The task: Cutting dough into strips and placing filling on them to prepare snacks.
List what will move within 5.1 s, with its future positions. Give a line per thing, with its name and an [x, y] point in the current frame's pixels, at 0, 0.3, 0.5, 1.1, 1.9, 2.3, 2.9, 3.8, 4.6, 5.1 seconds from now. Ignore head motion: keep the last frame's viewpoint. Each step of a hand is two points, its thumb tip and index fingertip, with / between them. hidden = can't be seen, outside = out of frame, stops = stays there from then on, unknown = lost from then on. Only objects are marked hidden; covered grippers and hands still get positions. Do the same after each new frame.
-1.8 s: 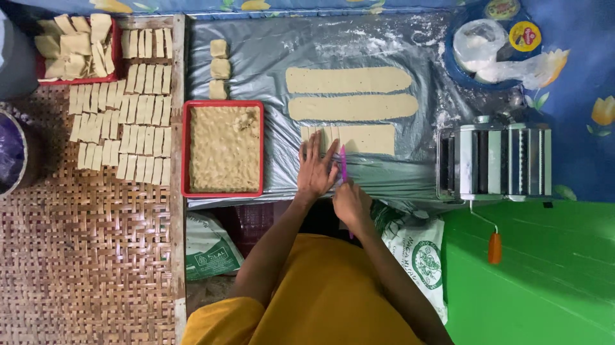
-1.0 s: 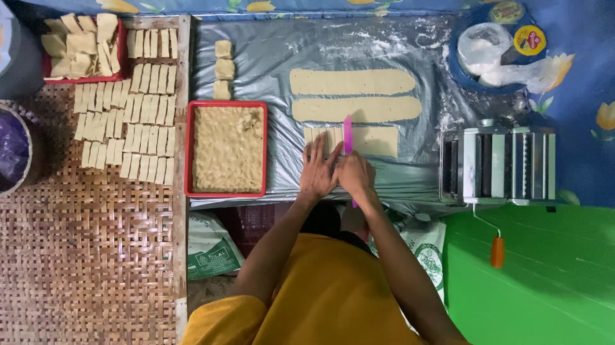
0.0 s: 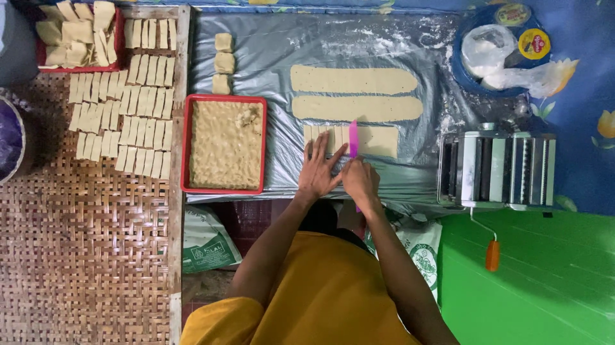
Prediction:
pink plastic knife: [354, 148] [353, 146] [352, 144] [353, 169] [364, 155] [361, 147] [360, 145] [361, 171] [368, 148] [368, 147]
left hand: [347, 172]/[347, 146] [347, 174]/[347, 146] [347, 173]/[347, 146] [345, 169]/[343, 142] [348, 166]/[353, 143] [353, 170]/[356, 146] [354, 170]/[356, 145] [354, 170]/[356, 147] [364, 177]/[363, 147] [362, 178]/[363, 147]
right hand: [347, 162]/[354, 168] [348, 161]/[353, 167] [342, 161]/[351, 164] [346, 189]/[355, 190] [363, 167]/[362, 171] [359, 159]/[361, 167] [352, 161]/[359, 165] [356, 186]/[362, 193] [367, 161]/[367, 167] [366, 159]/[367, 166]

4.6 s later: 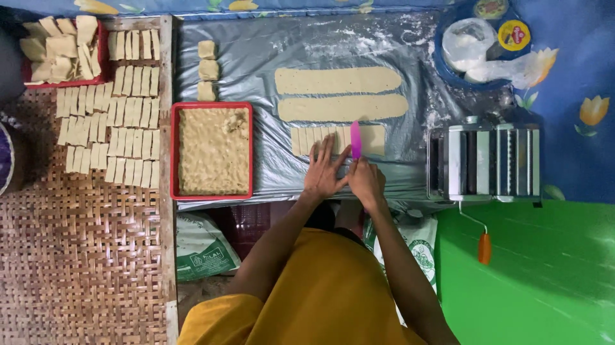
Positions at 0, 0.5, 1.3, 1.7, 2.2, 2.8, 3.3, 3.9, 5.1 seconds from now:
pink plastic knife: [357, 148] [357, 147] [357, 153] [359, 173] [364, 156] [364, 147] [364, 145] [362, 151] [375, 151]
left hand: [354, 177]/[352, 147] [353, 179]/[352, 147] [351, 176]/[340, 143] [349, 175]/[340, 144] [354, 179]/[354, 149] [355, 181]/[355, 150] [354, 181]/[348, 144] [354, 183]/[345, 144] [366, 168]/[366, 141]
right hand: [356, 161]/[357, 167] [355, 159]/[356, 166] [347, 171]/[359, 171] [353, 191]/[361, 194] [362, 169]/[365, 176] [363, 160]/[365, 165] [359, 159]/[362, 165] [360, 166]/[357, 179] [372, 166]/[376, 173]

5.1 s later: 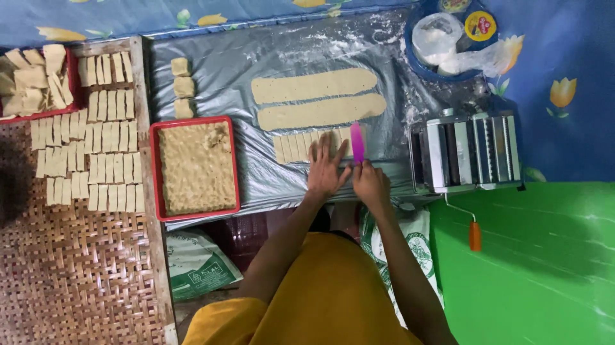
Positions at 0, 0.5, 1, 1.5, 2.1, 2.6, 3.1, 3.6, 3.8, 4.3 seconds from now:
pink plastic knife: [358, 150] [355, 145] [353, 145] [354, 155] [359, 175] [362, 154] [361, 144] stops
right hand: [357, 165]/[362, 171] [354, 157]/[358, 164] [351, 160]/[356, 165] [353, 166]/[357, 176] [358, 187]/[362, 193] [363, 166]/[366, 173] [360, 158]/[365, 164] [360, 157]/[364, 164] [359, 158]/[364, 165] [361, 162]/[365, 170]

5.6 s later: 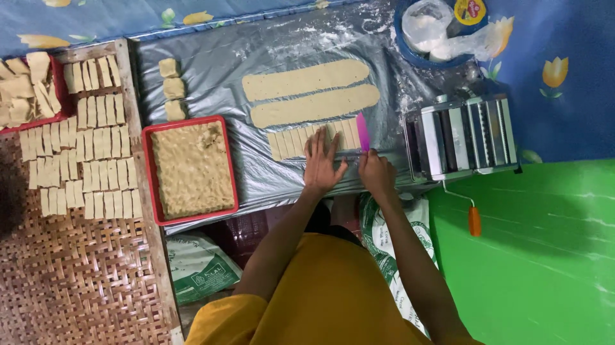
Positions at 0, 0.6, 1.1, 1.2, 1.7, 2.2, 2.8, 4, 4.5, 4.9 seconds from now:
pink plastic knife: [364, 141] [363, 138] [364, 140] [364, 140] [364, 142] [363, 139] [369, 142] [369, 162] [380, 170] [393, 177]
left hand: [346, 161]/[339, 135] [347, 160]/[338, 134] [346, 162]/[338, 134] [346, 162]/[337, 135] [345, 162]/[336, 135] [346, 163]/[335, 135] [346, 161]/[334, 135] [345, 160]/[334, 135] [350, 159]/[357, 142] [370, 160]/[371, 157]
right hand: [362, 154]/[369, 159] [364, 152]/[368, 157] [363, 155]/[369, 162] [362, 156]/[369, 163] [360, 158]/[366, 164] [359, 155]/[364, 160] [368, 158]/[373, 163] [367, 179]/[374, 183] [380, 184]/[381, 191] [390, 190]/[385, 196]

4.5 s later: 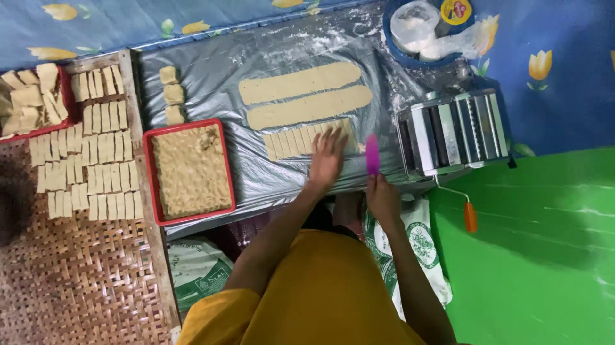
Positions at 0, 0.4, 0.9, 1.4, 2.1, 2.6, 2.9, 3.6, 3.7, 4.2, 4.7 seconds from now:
pink plastic knife: [373, 163] [385, 170] [374, 151] [375, 167] [376, 179] [376, 184] [364, 180] [296, 172] [287, 170] [266, 161] [245, 131]
small dough scrap: [361, 148] hidden hidden hidden hidden hidden hidden [197, 142] [192, 150] [204, 148] [207, 147]
left hand: [343, 153]/[349, 136] [363, 154]/[363, 150] [326, 158]/[327, 155] [355, 150]/[353, 135] [355, 143]/[352, 138] [355, 142]/[352, 143] [342, 161]/[345, 161] [190, 150]/[184, 148] [191, 147]/[187, 146] [201, 153]/[192, 138] [202, 153]/[195, 147]
right hand: [373, 177]/[374, 184] [382, 182]/[377, 189] [380, 166]/[380, 164] [374, 181]/[370, 181] [373, 193]/[372, 191] [376, 196]/[373, 196] [362, 195]/[359, 195] [298, 185]/[300, 182] [288, 184]/[290, 180] [268, 173]/[270, 173] [245, 143]/[253, 142]

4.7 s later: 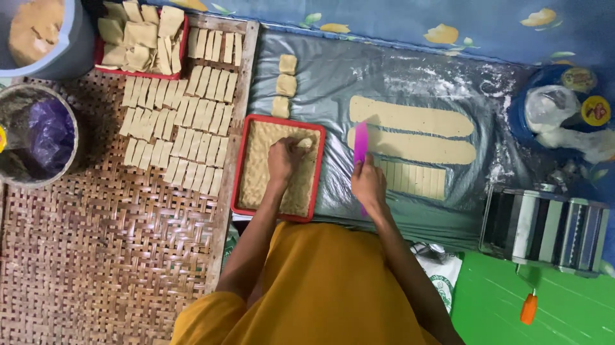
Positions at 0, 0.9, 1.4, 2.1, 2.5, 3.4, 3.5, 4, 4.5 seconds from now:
pink plastic knife: [360, 150] [362, 150] [361, 174] [369, 199] [367, 190] [364, 185] [362, 183] [373, 180] [380, 182]
small dough scrap: hidden hidden [356, 134] [317, 142] [309, 147] [310, 145] [310, 144] [311, 143] [308, 136]
left hand: [306, 153]/[300, 144] [351, 156]/[352, 140] [361, 148]/[358, 128] [314, 145]/[317, 136] [307, 149]/[301, 138] [308, 155]/[305, 149] [306, 157]/[305, 149] [308, 156]/[307, 142] [305, 143]/[302, 124]
right hand: [358, 162]/[362, 162] [354, 166]/[355, 175] [349, 196]/[355, 199] [371, 212]/[370, 218] [368, 203]/[368, 211] [365, 196]/[364, 205] [364, 196]/[364, 202] [372, 193]/[373, 201] [378, 196]/[377, 202]

